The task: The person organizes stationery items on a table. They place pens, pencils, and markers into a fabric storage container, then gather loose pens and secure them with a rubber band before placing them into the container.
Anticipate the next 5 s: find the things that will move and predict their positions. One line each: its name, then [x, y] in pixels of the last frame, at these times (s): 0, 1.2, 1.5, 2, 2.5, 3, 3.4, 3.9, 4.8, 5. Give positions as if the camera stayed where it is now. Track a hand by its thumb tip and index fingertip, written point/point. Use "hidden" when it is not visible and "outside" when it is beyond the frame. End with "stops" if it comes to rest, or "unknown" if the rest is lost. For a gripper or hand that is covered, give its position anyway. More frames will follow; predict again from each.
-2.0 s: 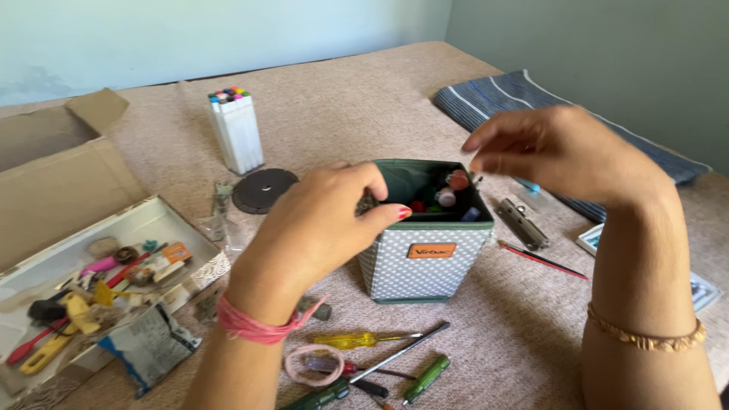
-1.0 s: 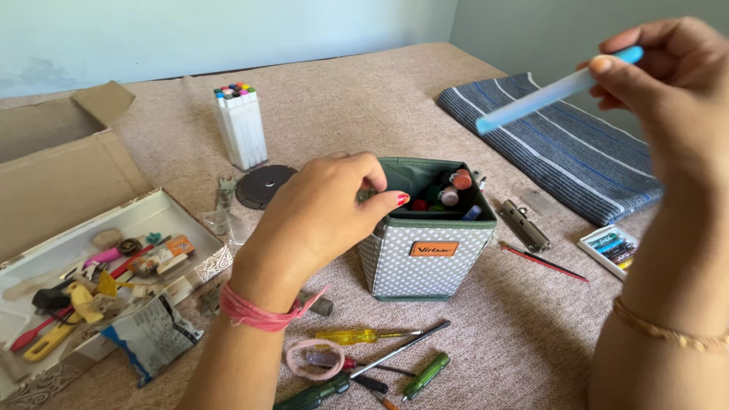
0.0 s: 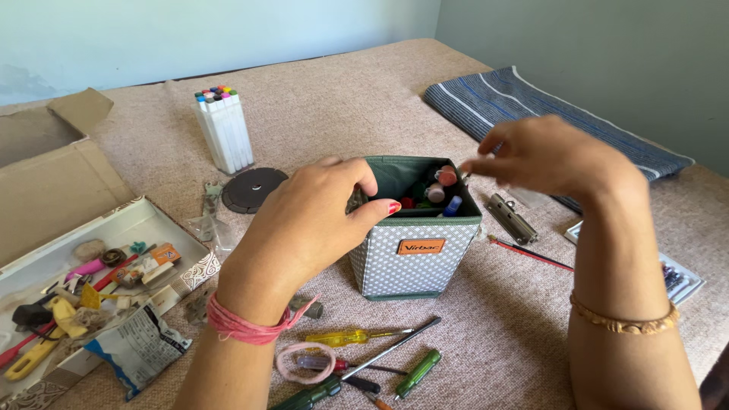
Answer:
grey dotted fabric container: [412, 230] [456, 153] [449, 163] [438, 221] [427, 194] [454, 164] stops
bunch of colored pencils and pens: hidden hidden hidden hidden [321, 251] [321, 251] [321, 251] [310, 249] [335, 207] [342, 190]
long black pencil: hidden hidden hidden hidden [288, 279] [288, 279] [288, 279] [288, 279] [307, 210] [324, 181]
left hand: [392, 207]/[364, 198] [376, 170]/[357, 177] [387, 185]/[361, 184] [421, 190]/[405, 170] [268, 405]/[246, 370] [312, 407]/[300, 368] outside/[344, 397] outside/[333, 403] outside/[316, 394] [330, 319]/[305, 291]
right hand: [461, 168]/[484, 166] [498, 121]/[509, 125] [423, 170]/[435, 169] [328, 201]/[337, 194] [395, 181]/[394, 166] [413, 269]/[411, 241] [375, 260]/[359, 231] [338, 255]/[297, 220] [332, 227]/[344, 213] [331, 209]/[346, 214]

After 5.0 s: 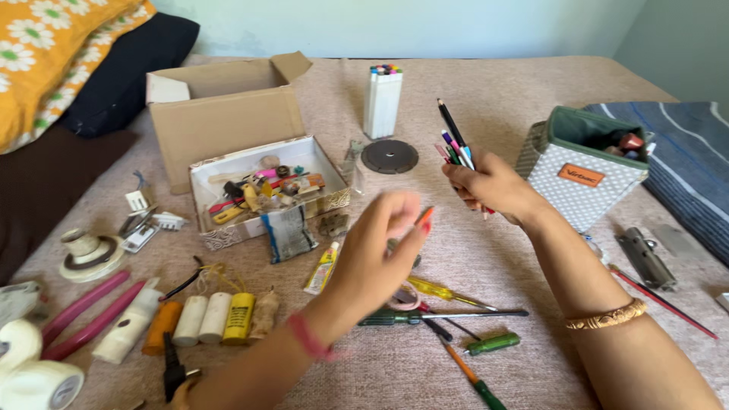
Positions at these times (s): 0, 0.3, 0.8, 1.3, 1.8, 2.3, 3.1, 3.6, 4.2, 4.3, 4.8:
bunch of colored pencils and pens: [460, 157] [465, 167] [440, 185] [446, 199] [455, 198] [455, 200] [458, 200] [457, 199] [437, 187] [435, 187] [426, 183]
long black pencil: [453, 129] [452, 129] [421, 154] [427, 153] [467, 128] [527, 92] hidden hidden hidden hidden hidden
long white pencil: hidden hidden hidden hidden hidden [450, 174] [469, 150] [527, 111] hidden hidden hidden
purple and white pen: [451, 142] hidden hidden hidden [451, 193] [451, 196] [458, 198] [458, 198] [435, 185] [432, 184] [424, 180]
left hand: [426, 230]/[414, 207] [463, 134]/[450, 150] [443, 167]/[436, 172] [453, 180]/[449, 177] [465, 192]/[460, 176] [468, 196]/[464, 189] [471, 201]/[468, 191] [472, 202]/[469, 191] [452, 185]/[452, 179] [449, 184]/[448, 177] [440, 178]/[441, 170]
right hand: [447, 171]/[457, 179] [453, 181]/[456, 188] [434, 198]/[437, 180] [443, 172]/[443, 157] [445, 156]/[451, 143] [547, 91]/[565, 56] [484, 126]/[486, 107] [549, 98]/[547, 82] [474, 165]/[474, 161] [470, 186]/[471, 177] [476, 203]/[481, 198]

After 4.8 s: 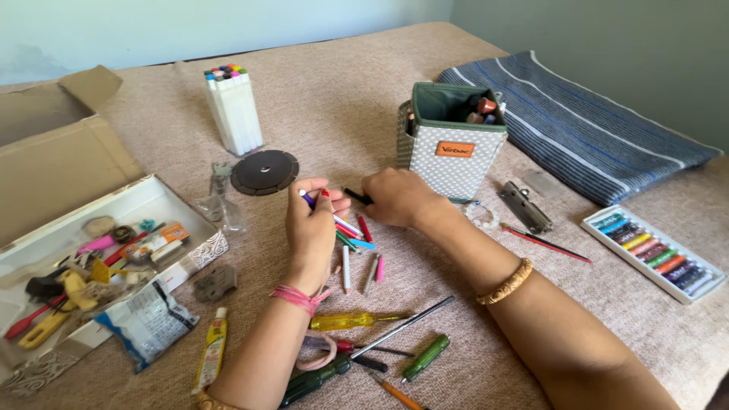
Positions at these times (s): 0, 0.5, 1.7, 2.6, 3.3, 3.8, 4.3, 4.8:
bunch of colored pencils and pens: [312, 204] [309, 204] [315, 205] [326, 204] [331, 204] stops
thin red and black paintbrushes: [546, 243] hidden [410, 42] [390, 98] [399, 82] [392, 98] hidden hidden
purple and white pen: [309, 200] [305, 200] [311, 203] [325, 202] stops
left hand: [326, 193]/[325, 183] [321, 195]/[319, 184] [329, 197]/[322, 190] [341, 198]/[330, 189] [344, 199]/[332, 190] [344, 199]/[331, 190] [343, 201]/[331, 191] [338, 201]/[334, 189]
right hand: [373, 209]/[376, 201] [395, 203]/[400, 199] [427, 22]/outside [401, 89]/[406, 61] [426, 68]/[421, 46] [407, 97]/[402, 62] [410, 87]/[407, 69] [373, 61]/[373, 51]

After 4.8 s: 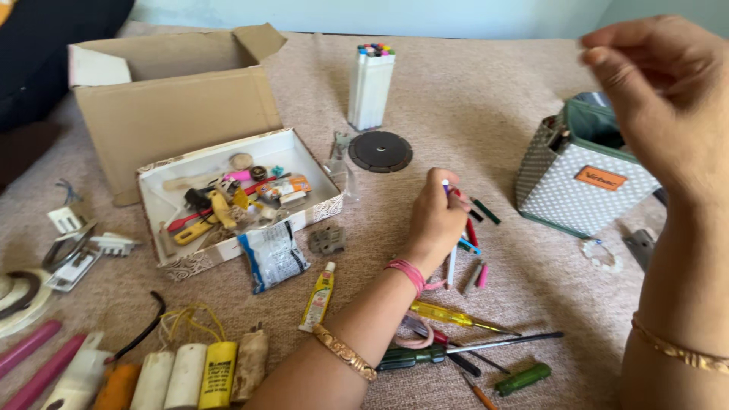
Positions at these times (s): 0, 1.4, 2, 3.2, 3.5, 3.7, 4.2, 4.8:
purple and white pen: [447, 189] [440, 186] [451, 203] [447, 192] [475, 165] [558, 108] [551, 120] hidden
short black pencil: [474, 213] [461, 174] [439, 178] [441, 182] [432, 186] [438, 195] [435, 193] [446, 184]
left hand: [455, 194]/[455, 180] [458, 180]/[442, 154] [446, 177]/[435, 160] [429, 173]/[421, 164] [419, 179]/[409, 173] [427, 188]/[412, 180] [425, 186]/[411, 175] [429, 173]/[420, 164]
right hand: [592, 55]/[592, 44] [474, 197]/[473, 172] [465, 203]/[459, 185] [470, 196]/[471, 183] [517, 164]/[513, 156] [607, 94]/[605, 86] [556, 106]/[568, 101] [453, 215]/[448, 172]

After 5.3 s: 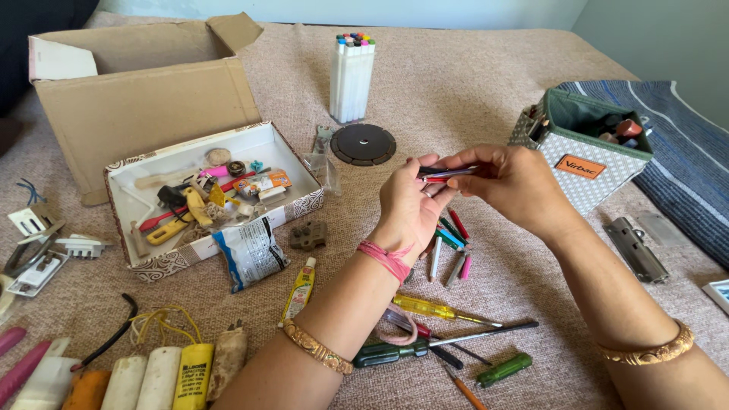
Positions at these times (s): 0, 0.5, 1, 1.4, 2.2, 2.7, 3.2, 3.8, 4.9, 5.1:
bunch of colored pencils and pens: [442, 174] [449, 170] [451, 161] [469, 158] [463, 194] [439, 165] [454, 177] [461, 168] [410, 168] [411, 170]
short black pencil: [442, 171] [449, 163] [442, 158] [436, 145] [453, 201] [432, 174] [447, 182] [453, 159] hidden hidden
small bunch of green, blue and red pencils: [452, 231] [452, 231] [452, 231] [452, 231] [452, 231] [452, 231] [452, 231] [452, 231] [448, 219] [451, 211]
left hand: [416, 157]/[433, 157] [435, 155]/[446, 154] [444, 163]/[448, 151] [423, 145]/[428, 146] [465, 173]/[481, 179] [437, 141]/[449, 146] [458, 153]/[469, 157] [468, 162]/[477, 167] [418, 157]/[418, 156] [420, 161]/[420, 158]
right hand: [456, 183]/[448, 165] [472, 170]/[466, 159] [476, 155]/[470, 144] [490, 149]/[485, 136] [478, 173]/[474, 144] [443, 209]/[448, 121] [445, 234]/[439, 119] [451, 218]/[445, 117] [452, 232]/[456, 221] [459, 220]/[460, 222]

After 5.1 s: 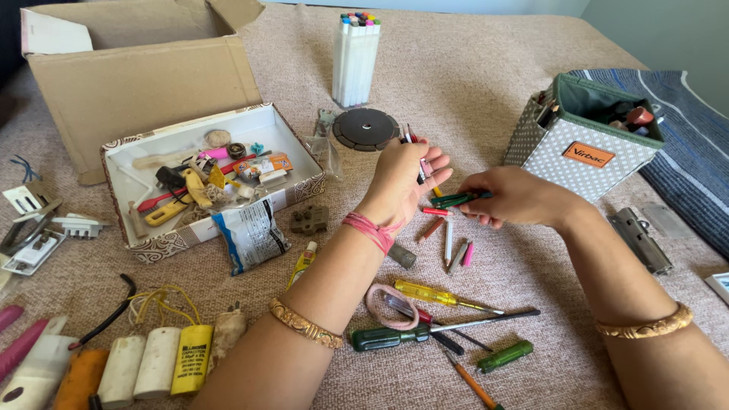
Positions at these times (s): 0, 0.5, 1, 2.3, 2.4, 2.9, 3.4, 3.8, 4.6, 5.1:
bunch of colored pencils and pens: [416, 156] [418, 158] [454, 202] [453, 193] [453, 193] [441, 194] [439, 190] [435, 194] [426, 186] [441, 194]
small bunch of green, blue and red pencils: [456, 199] [455, 191] [476, 193] [469, 172] [468, 173] [455, 186] [447, 186] [439, 196] [431, 187] [443, 193]
left hand: [426, 147]/[425, 144] [425, 151]/[428, 148] [466, 176]/[487, 193] [463, 172]/[475, 185] [461, 172]/[473, 184] [456, 172]/[467, 181] [447, 167]/[459, 174] [445, 178]/[450, 177] [435, 164]/[440, 169] [444, 161]/[453, 173]
right hand: [463, 209]/[464, 210] [467, 194]/[455, 189] [484, 197]/[469, 183] [476, 173]/[468, 168] [479, 170]/[471, 166] [468, 185]/[460, 174] [461, 186]/[458, 169] [465, 192]/[479, 193] [451, 209]/[464, 222] [460, 167]/[472, 170]

